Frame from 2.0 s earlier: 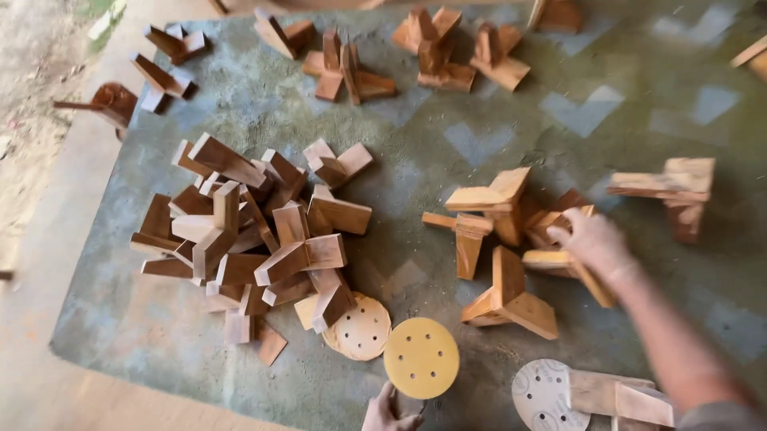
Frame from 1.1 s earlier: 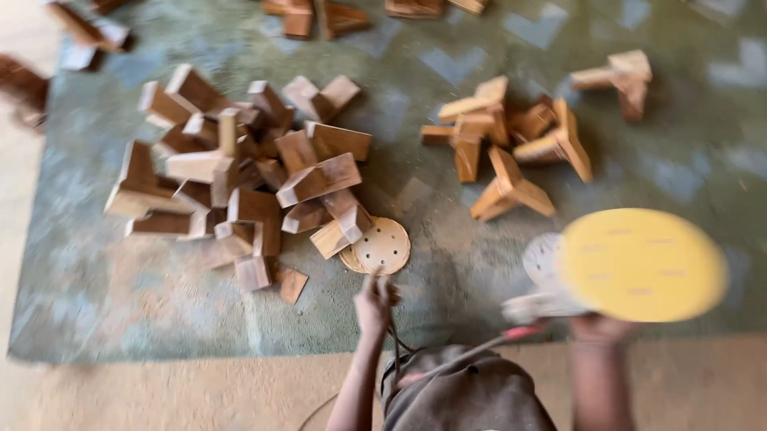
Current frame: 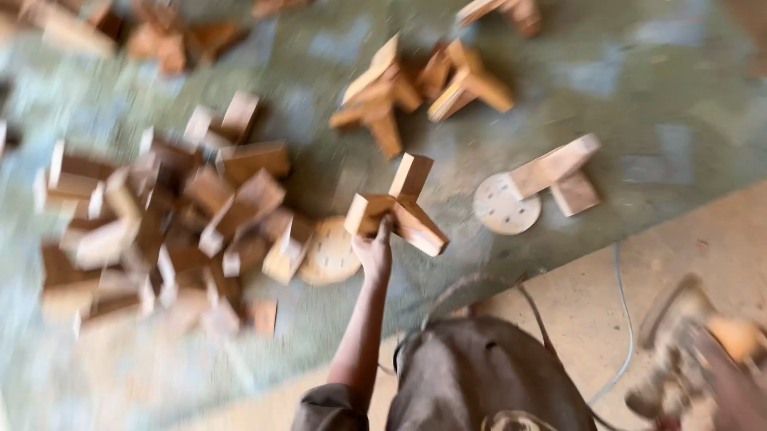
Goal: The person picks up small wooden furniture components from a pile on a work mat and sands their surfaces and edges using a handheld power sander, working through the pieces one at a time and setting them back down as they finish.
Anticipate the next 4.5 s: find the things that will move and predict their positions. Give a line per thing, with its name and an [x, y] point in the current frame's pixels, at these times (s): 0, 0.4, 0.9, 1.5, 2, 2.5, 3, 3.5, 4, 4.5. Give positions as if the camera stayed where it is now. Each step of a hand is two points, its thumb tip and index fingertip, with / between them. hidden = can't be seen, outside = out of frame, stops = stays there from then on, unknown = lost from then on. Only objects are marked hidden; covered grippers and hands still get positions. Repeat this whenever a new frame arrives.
orange handheld orbital sander: [701, 341] [551, 213] [624, 239] [506, 264] [457, 261] [465, 255] [473, 242] [474, 218] [462, 233] [456, 205]
three-armed wooden furniture leg: [398, 210] [417, 240] [417, 240] [420, 244] [413, 238] [413, 240] [423, 236] stops
left hand: [391, 213]/[384, 207] [405, 296]/[367, 290] [435, 296]/[421, 288] [423, 273]/[397, 243] [424, 222]/[420, 206] [424, 218]/[420, 214] [429, 212]/[423, 217] [419, 206]/[416, 209] [419, 200]/[414, 204] [422, 197]/[416, 202]
right hand: [682, 331]/[722, 321] [553, 228]/[577, 187] [616, 245]/[661, 211] [497, 270]/[528, 234] [454, 271]/[464, 236] [456, 269]/[476, 234] [468, 256]/[478, 220] [474, 236]/[467, 198] [465, 246]/[455, 212] [457, 222]/[457, 181]

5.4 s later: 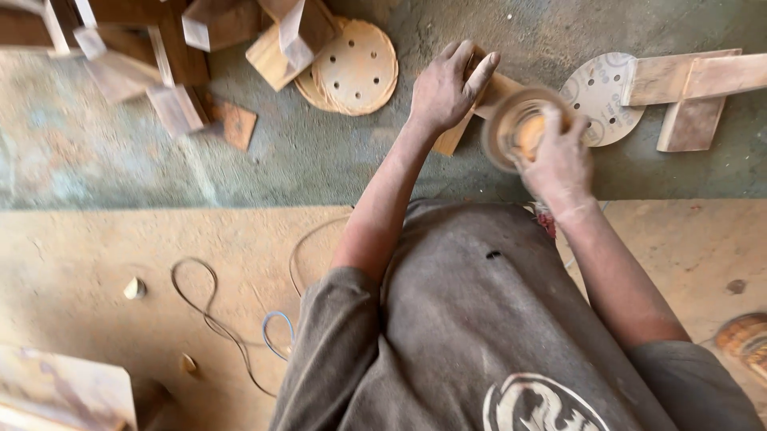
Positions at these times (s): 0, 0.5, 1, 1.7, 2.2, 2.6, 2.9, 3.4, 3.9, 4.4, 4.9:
orange handheld orbital sander: [527, 132] [572, 145] [537, 132] [523, 99] [526, 100] [540, 108] [532, 101] [528, 111] [541, 121] [517, 88] [595, 145]
three-armed wooden furniture leg: [479, 96] [454, 137] [463, 86] [459, 77] [460, 77] [467, 75] [460, 77] [457, 77] [461, 81] [453, 76] [479, 63]
left hand: [495, 61]/[477, 62] [446, 167]/[416, 141] [465, 134]/[457, 102] [457, 125]/[462, 103] [458, 122]/[466, 101] [464, 123]/[469, 101] [460, 120]/[467, 94] [451, 125]/[458, 95] [447, 126]/[455, 87] [449, 120]/[456, 89] [453, 147]/[470, 110]
right hand: [510, 153]/[548, 104] [553, 160]/[612, 115] [516, 152]/[558, 95] [515, 122]/[527, 71] [504, 123]/[549, 62] [517, 136]/[559, 81] [518, 135]/[542, 79] [523, 132]/[541, 71] [523, 150]/[550, 92] [511, 115]/[526, 55] [572, 164]/[630, 111]

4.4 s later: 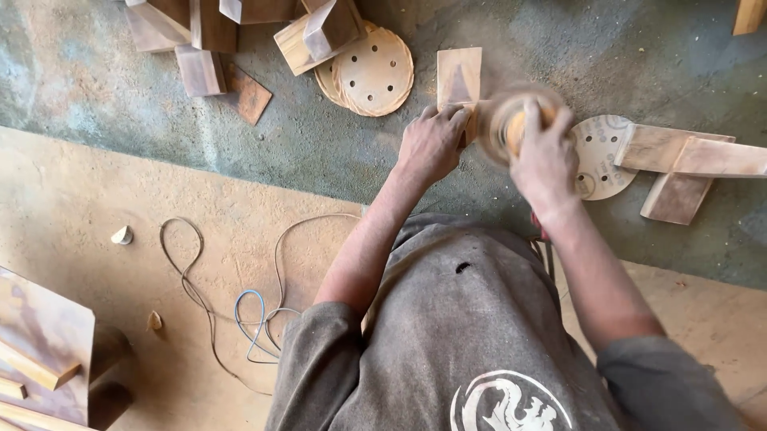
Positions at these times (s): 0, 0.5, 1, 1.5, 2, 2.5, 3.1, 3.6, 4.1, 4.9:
orange handheld orbital sander: [523, 127] [583, 196] [546, 151] [540, 134] [544, 142] [591, 154] [602, 178] [555, 173] [549, 122] [535, 138]
three-armed wooden furniture leg: [465, 102] [491, 95] [473, 133] [473, 135] [478, 133] [486, 129] [481, 131] [469, 134] [480, 131] [480, 136]
left hand: [453, 142]/[465, 115] [451, 168]/[473, 137] [463, 124]/[470, 107] [460, 127]/[466, 120] [462, 128]/[471, 119] [462, 125]/[472, 116] [450, 136]/[462, 115] [432, 150]/[436, 131] [441, 142]/[444, 132] [449, 143]/[449, 135]
right hand: [513, 151]/[537, 98] [559, 209]/[622, 171] [527, 179]/[556, 125] [527, 164]/[530, 117] [536, 164]/[544, 119] [565, 176]/[605, 131] [583, 199]/[633, 163] [534, 196]/[582, 153] [536, 159]/[549, 99] [541, 170]/[558, 120]

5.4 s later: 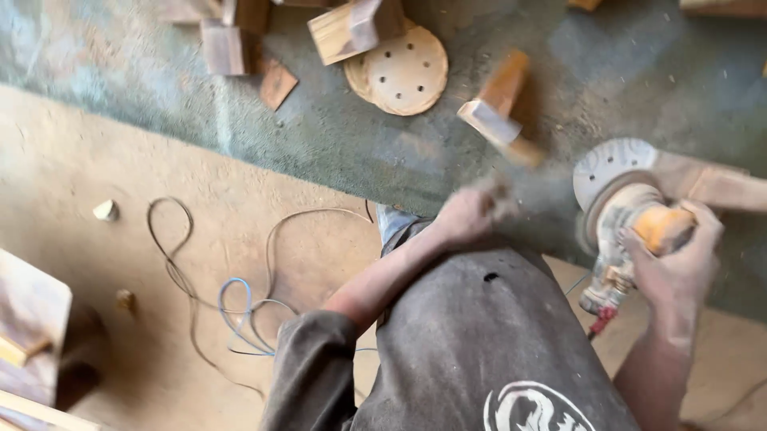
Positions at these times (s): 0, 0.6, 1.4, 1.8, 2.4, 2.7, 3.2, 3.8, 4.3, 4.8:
orange handheld orbital sander: [639, 227] [547, 158] [588, 161] [576, 162] [632, 213] [582, 177] [556, 134] [540, 142] [639, 142] [651, 228]
three-armed wooden furniture leg: [499, 114] [499, 103] [506, 113] [505, 111] [508, 120] [497, 123] [497, 120] [500, 102] [510, 123] [553, 127]
left hand: [506, 199]/[491, 179] [490, 120]/[497, 109] [489, 122]/[500, 109] [487, 123]/[500, 110] [458, 156]/[455, 132] [465, 154]/[464, 139] [472, 147]/[471, 140] [478, 145]/[477, 135] [474, 141]/[476, 131] [502, 156]/[509, 132]
right hand: [623, 235]/[688, 208] [537, 183]/[553, 138] [574, 184]/[590, 134] [570, 187]/[587, 143] [610, 223]/[680, 199] [564, 208]/[605, 155] [541, 168]/[578, 120] [532, 184]/[557, 117] [619, 179]/[660, 117] [631, 242]/[700, 221]

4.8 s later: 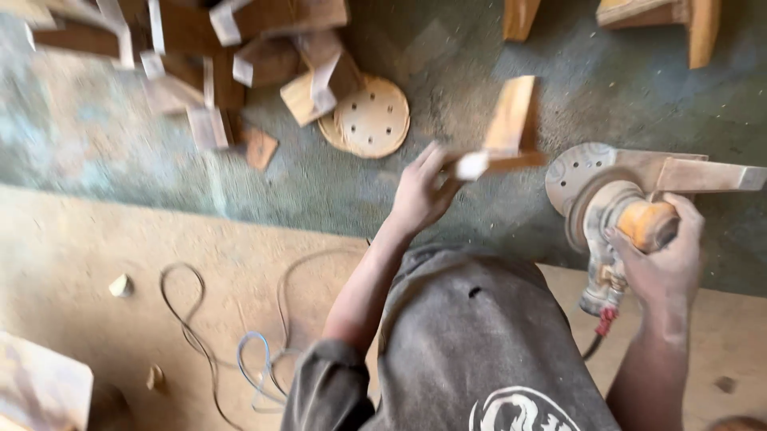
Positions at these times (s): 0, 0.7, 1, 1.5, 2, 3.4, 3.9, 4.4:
orange handheld orbital sander: [626, 219] [493, 182] [540, 170] [541, 183] [503, 190] [608, 233] [623, 230] [512, 195]
three-armed wooden furniture leg: [506, 144] [525, 121] [509, 148] [527, 142] [553, 130] [441, 150] [481, 149] [497, 135]
left hand: [467, 177]/[467, 155] [459, 181]/[466, 161] [473, 182]/[477, 161] [481, 185]/[488, 164] [479, 194]/[482, 172] [431, 187]/[417, 170] [459, 174]/[465, 154] [462, 170]/[470, 156]
right hand: [611, 235]/[668, 205] [491, 216]/[496, 159] [526, 199]/[548, 137] [528, 211]/[567, 155] [498, 230]/[511, 177] [595, 252]/[649, 225] [596, 250]/[663, 227] [502, 226]/[529, 171]

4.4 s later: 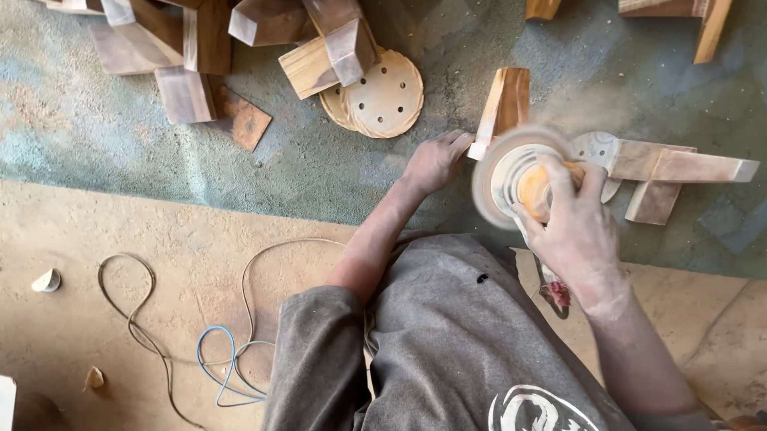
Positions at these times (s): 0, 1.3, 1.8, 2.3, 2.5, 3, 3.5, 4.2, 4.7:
orange handheld orbital sander: [530, 183] [572, 191] [556, 197] [616, 238] [584, 244] [568, 244] [577, 222] [594, 237] [573, 198]
three-armed wooden furniture leg: [503, 120] [504, 148] [494, 153] [489, 143] [475, 114] [470, 102] [479, 126] [455, 136] [486, 128]
left hand: [463, 155]/[473, 141] [465, 163]/[472, 151] [454, 164]/[462, 153] [447, 160]/[455, 144] [449, 169]/[444, 126] [534, 94]/[533, 85] [461, 148]/[469, 125] [422, 138]/[414, 110] [468, 154]/[503, 94]
right hand: [517, 215]/[550, 159] [557, 221]/[605, 174] [542, 229]/[586, 188] [596, 249]/[660, 224] [570, 255]/[629, 235] [553, 257]/[609, 237] [558, 237]/[620, 206] [573, 248]/[635, 227] [554, 212]/[614, 177]

